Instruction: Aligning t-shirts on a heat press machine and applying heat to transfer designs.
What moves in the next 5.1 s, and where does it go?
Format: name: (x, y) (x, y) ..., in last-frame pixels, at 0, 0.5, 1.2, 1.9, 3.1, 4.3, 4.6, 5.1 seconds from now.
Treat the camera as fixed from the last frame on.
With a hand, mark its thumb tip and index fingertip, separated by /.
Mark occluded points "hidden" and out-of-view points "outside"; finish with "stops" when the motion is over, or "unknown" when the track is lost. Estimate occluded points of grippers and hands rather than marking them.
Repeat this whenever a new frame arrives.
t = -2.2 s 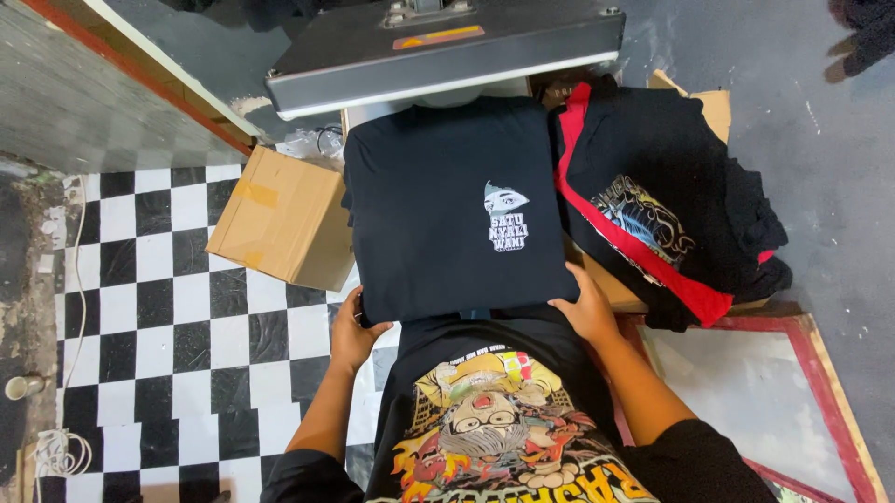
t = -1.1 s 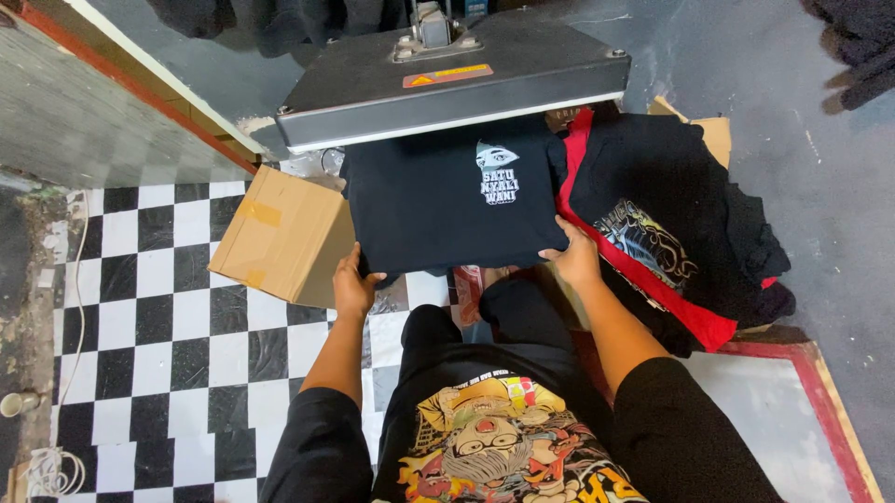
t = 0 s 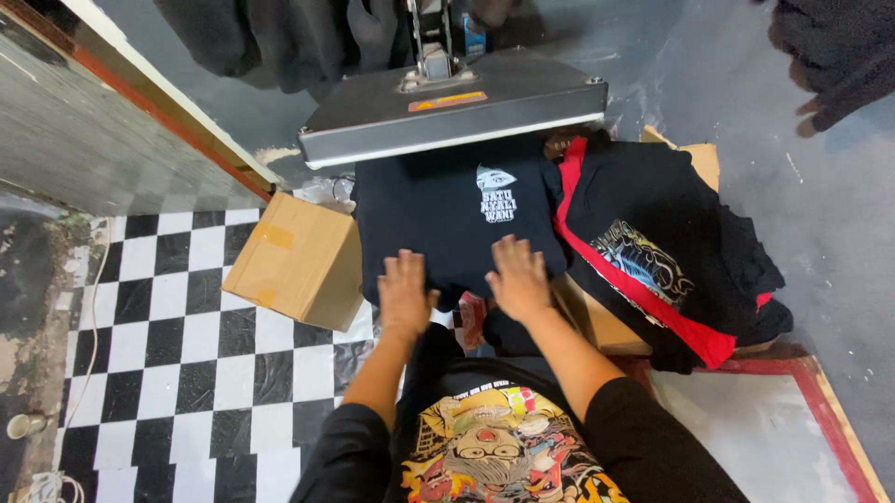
black t-shirt with white chest print: (454, 224) (461, 213) outside stops
heat press upper plate with lever handle: (450, 106) (450, 106) (450, 106) (471, 115) (478, 135) (472, 207) stops
left hand: (436, 294)/(416, 255) (443, 278)/(436, 263) (466, 222)/(458, 192) (455, 8)/outside outside (468, 281)/(470, 281) stops
right hand: (488, 273)/(497, 242) (503, 272)/(505, 253) (486, 215)/(484, 189) outside outside (489, 274)/(491, 277) (486, 275)/(487, 279) (484, 281)/(485, 285)

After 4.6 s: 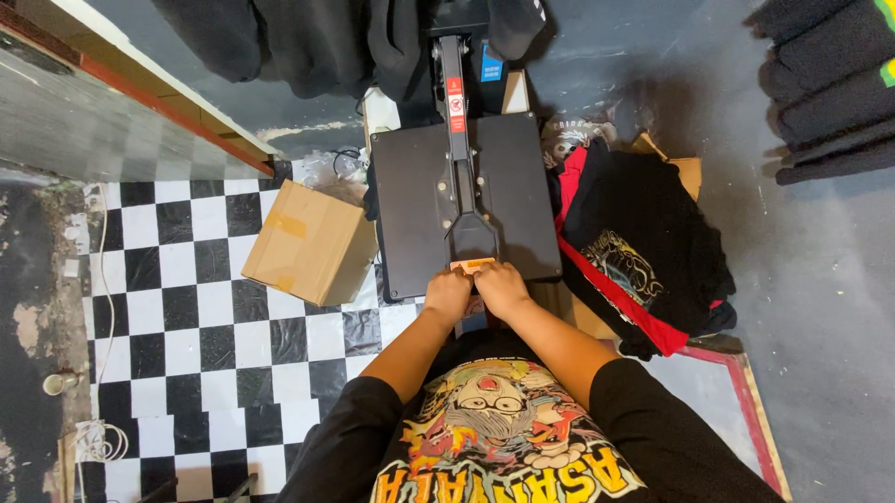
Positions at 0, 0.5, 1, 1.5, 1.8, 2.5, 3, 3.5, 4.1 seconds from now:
heat press upper plate with lever handle: (464, 204) (462, 206) (463, 207) (463, 206) (464, 205) (465, 205) (461, 207) (466, 199) (470, 159)
left hand: (461, 283)/(462, 284) (457, 285)/(460, 287) (457, 285)/(460, 287) (457, 284)/(460, 285) (457, 284)/(461, 284) (457, 282)/(461, 284) (458, 287)/(464, 279) (468, 297)/(463, 274) (451, 61)/(451, 12)
right hand: (479, 277)/(480, 279) (477, 281)/(477, 283) (478, 283)/(477, 283) (477, 282)/(477, 283) (478, 280)/(478, 282) (478, 278)/(477, 280) (485, 294)/(475, 274) (495, 292)/(481, 264) (485, 74)/(499, 12)

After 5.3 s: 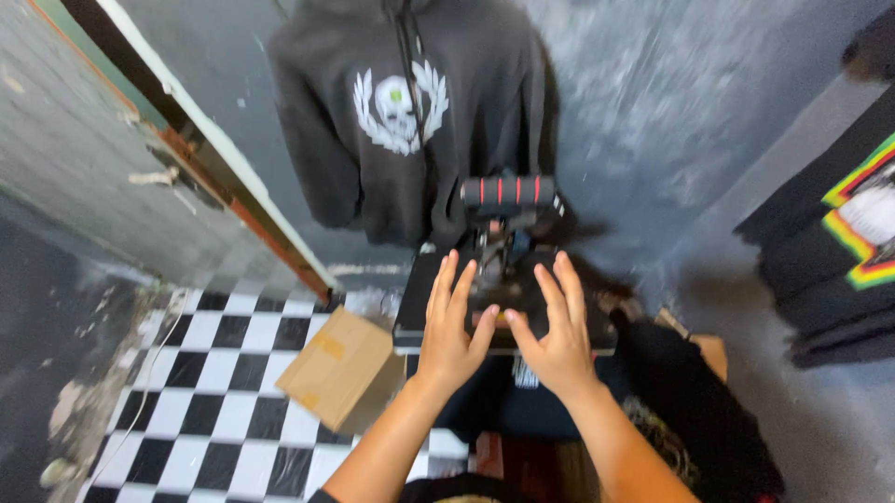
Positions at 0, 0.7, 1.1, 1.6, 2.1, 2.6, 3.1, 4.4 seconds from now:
black t-shirt with white chest print: (496, 395) (496, 395) (496, 395) (496, 395) (496, 395) (496, 395) (495, 357) (495, 371)
left hand: (495, 309)/(472, 260) (454, 387)/(448, 357) (423, 412)/(415, 385) (420, 412)/(413, 383) (414, 411)/(408, 386) (413, 413)/(407, 386) (389, 393)/(377, 376) (391, 416)/(379, 417)
right hand: (508, 312)/(537, 266) (528, 392)/(537, 363) (534, 419)/(542, 392) (532, 415)/(540, 388) (535, 417)/(542, 392) (534, 417)/(541, 391) (563, 395)/(576, 383) (571, 427)/(590, 430)

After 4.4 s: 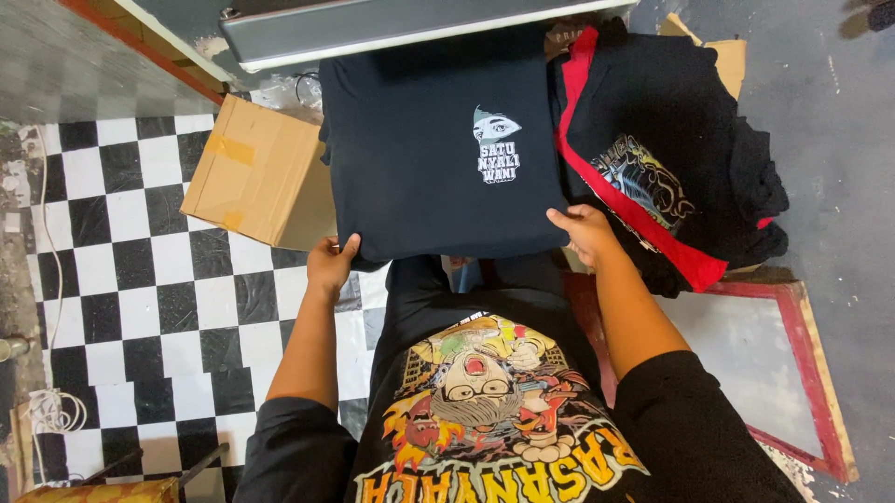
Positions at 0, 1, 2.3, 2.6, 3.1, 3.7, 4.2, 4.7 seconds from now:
black t-shirt with white chest print: (445, 151) (451, 140) (441, 191) (426, 196) (288, 271) (172, 334) (216, 189) (243, 171)
left hand: (357, 237)/(346, 241) (330, 213)/(337, 223) (305, 250)/(288, 230) (289, 251)/(279, 251) (99, 342)/(83, 336) (6, 441)/outside (90, 304)/(70, 302) (284, 282)/(280, 271)
right hand: (548, 209)/(569, 209) (574, 176)/(576, 176) (586, 198)/(594, 187) (573, 209)/(569, 190) (445, 198)/(432, 188) (275, 228)/(262, 222) (295, 123)/(274, 117) (398, 184)/(393, 179)

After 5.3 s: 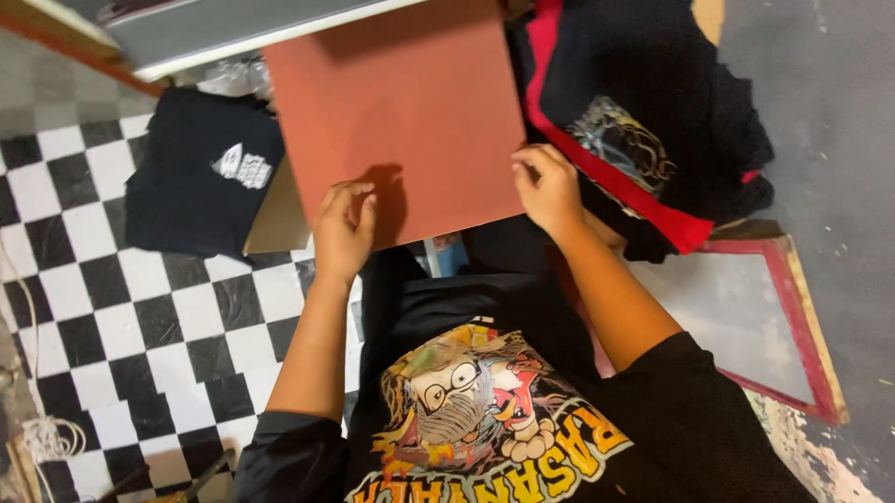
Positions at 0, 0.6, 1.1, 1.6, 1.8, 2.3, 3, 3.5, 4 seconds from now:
black t-shirt with blue and yellow graphic: (636, 109) (623, 102) (635, 110) (671, 114) (648, 152) (559, 156) (367, 160) (377, 194) (388, 199)
left hand: (371, 199)/(371, 189) (454, 189)/(455, 186) (461, 207)/(462, 202) (510, 187)/(515, 171) (549, 180)/(564, 139) (465, 136)/(471, 113) (278, 246)/(272, 228) (313, 247)/(284, 229) (290, 249)/(277, 254)
right hand: (517, 165)/(511, 157) (568, 162)/(573, 151) (566, 159)/(574, 157) (607, 147)/(607, 142) (573, 177)/(577, 170) (640, 190)/(643, 170) (509, 193)/(491, 178) (480, 226)/(489, 203) (524, 201)/(530, 190)

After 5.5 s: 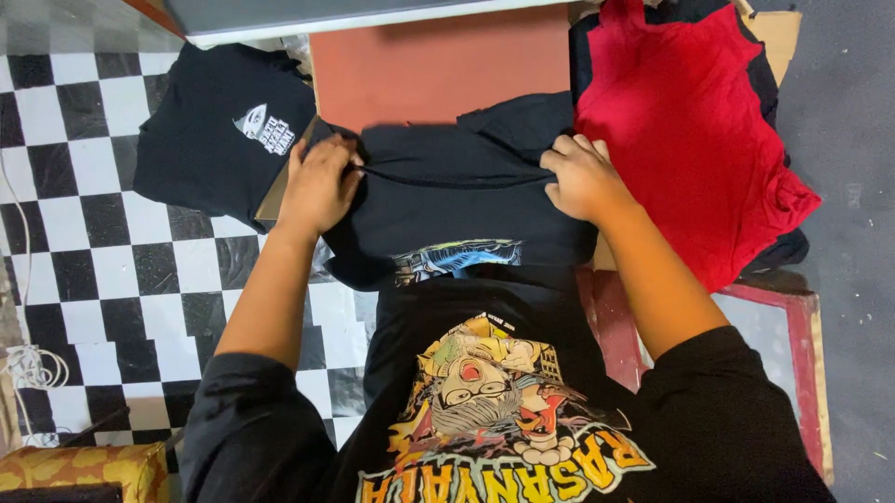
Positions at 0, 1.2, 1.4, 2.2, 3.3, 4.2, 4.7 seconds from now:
black t-shirt with blue and yellow graphic: (454, 196) (455, 201) (458, 202) (452, 214) (461, 204) (491, 165) (498, 175)
left hand: (361, 181)/(355, 166) (375, 212)/(358, 200) (379, 198)/(366, 157) (389, 183)/(379, 137) (341, 167)/(329, 173) (430, 195)/(432, 182) (443, 205)/(432, 157)
right hand: (554, 187)/(547, 170) (508, 146)/(508, 111) (493, 134)/(488, 85) (520, 177)/(511, 161) (583, 159)/(590, 141) (478, 169)/(471, 172) (509, 174)/(506, 155)

